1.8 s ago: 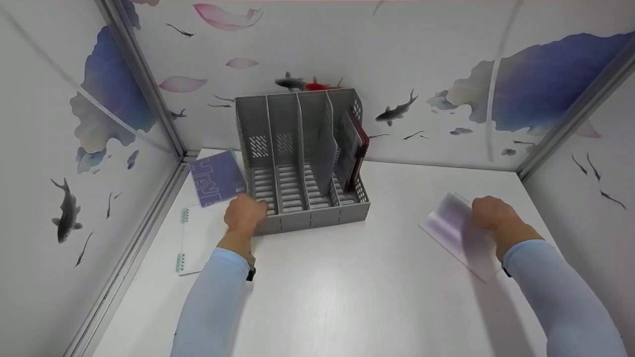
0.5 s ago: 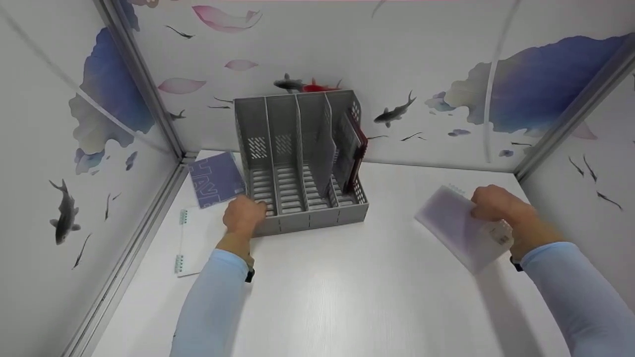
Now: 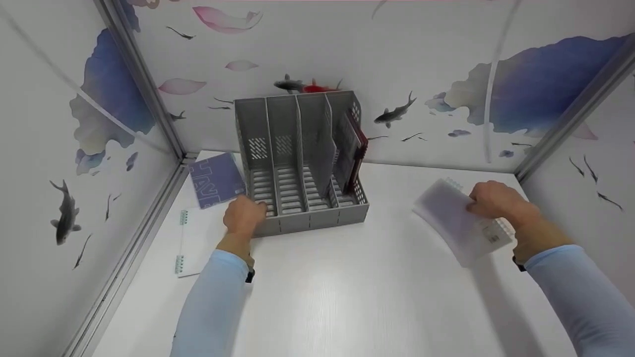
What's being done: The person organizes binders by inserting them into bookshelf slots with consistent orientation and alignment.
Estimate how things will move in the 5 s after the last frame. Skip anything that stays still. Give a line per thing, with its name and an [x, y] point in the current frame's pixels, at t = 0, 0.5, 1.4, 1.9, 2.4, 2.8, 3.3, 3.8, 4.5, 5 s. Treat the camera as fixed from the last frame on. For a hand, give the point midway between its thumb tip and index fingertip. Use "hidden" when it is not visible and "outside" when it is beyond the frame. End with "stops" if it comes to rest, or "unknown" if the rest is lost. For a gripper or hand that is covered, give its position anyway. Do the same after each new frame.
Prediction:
translucent lavender spiral notebook: [461, 220] [459, 214] [439, 197] [432, 187] [422, 177] [412, 175] [395, 173] [375, 169] [355, 160] [350, 158]
right hand: [474, 210] [471, 208] [456, 198] [449, 198] [436, 196] [425, 196] [408, 194] [389, 192] [368, 184] [361, 183]

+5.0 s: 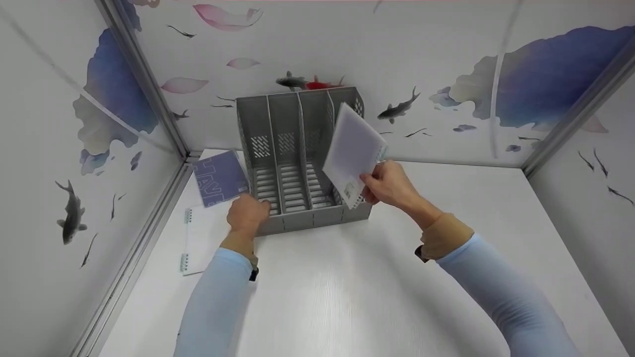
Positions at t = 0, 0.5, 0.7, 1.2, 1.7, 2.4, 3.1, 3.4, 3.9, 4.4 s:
translucent lavender spiral notebook: [353, 155] [350, 151] [346, 151] [340, 151] [334, 155] [329, 162] [325, 163] [325, 159] [324, 155] [324, 154]
right hand: [364, 180] [358, 178] [355, 180] [347, 179] [341, 182] [343, 189] [340, 184] [338, 181] stops

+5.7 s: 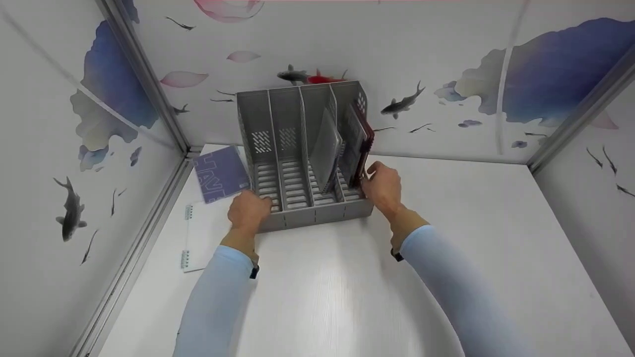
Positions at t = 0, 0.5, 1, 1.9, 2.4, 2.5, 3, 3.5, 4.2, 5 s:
white spiral notebook: [205, 234] [205, 234] [205, 234] [205, 234] [205, 234] [205, 234] [231, 237] [226, 239] [236, 227] [263, 198]
left hand: [269, 207] [268, 205] [250, 197] [214, 225] [219, 230] [219, 230] [211, 232] [202, 233] [203, 218] [215, 200]
right hand: [370, 179] [373, 189] stops

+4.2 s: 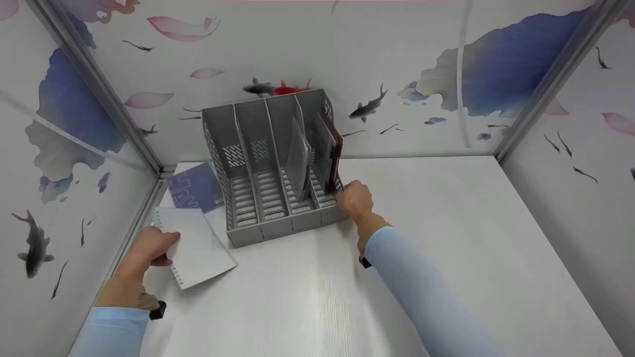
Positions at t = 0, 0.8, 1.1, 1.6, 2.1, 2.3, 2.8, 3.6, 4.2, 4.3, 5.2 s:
white spiral notebook: [192, 247] [197, 218] [199, 207] [206, 193] [226, 182] [234, 178] [252, 167] [271, 160] [275, 161] stops
left hand: [178, 238] [186, 219] [190, 215] [199, 207] [223, 202] [233, 199] [255, 188] [279, 183] [286, 184] [286, 185] [288, 189]

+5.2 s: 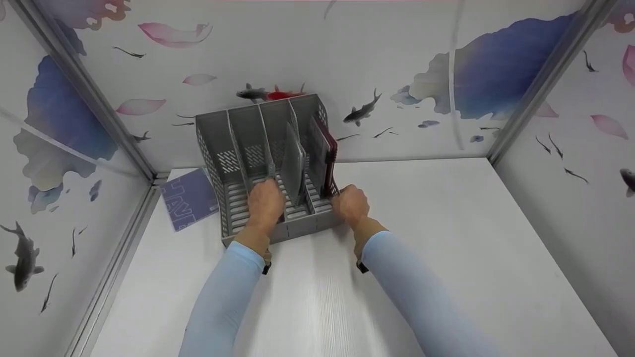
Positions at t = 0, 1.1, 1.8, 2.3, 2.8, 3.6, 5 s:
purple lettered spiral notebook: [189, 198] [189, 198] [189, 198] [193, 194] [189, 199] [189, 214] [186, 224]
left hand: [284, 194] [274, 200] [204, 202] [205, 219] [199, 226] [188, 235] [213, 232]

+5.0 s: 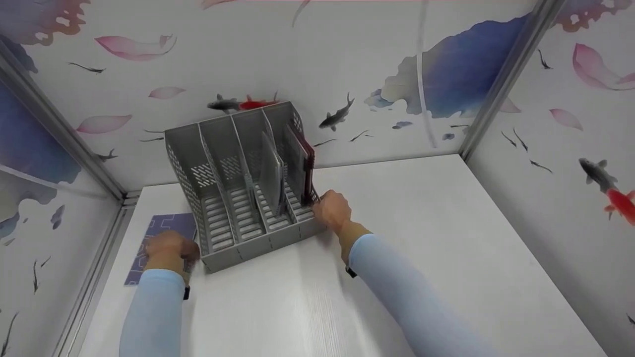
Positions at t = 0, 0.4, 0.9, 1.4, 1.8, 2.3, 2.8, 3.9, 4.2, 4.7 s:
purple lettered spiral notebook: [162, 246] [160, 245] [157, 236] [147, 228] [144, 223] [168, 210] [183, 214] [219, 188] [222, 177] [228, 175]
left hand: [192, 250] [187, 248] [175, 251] [160, 252] [156, 246] [178, 240] [191, 250] [226, 214] [233, 203] [239, 197]

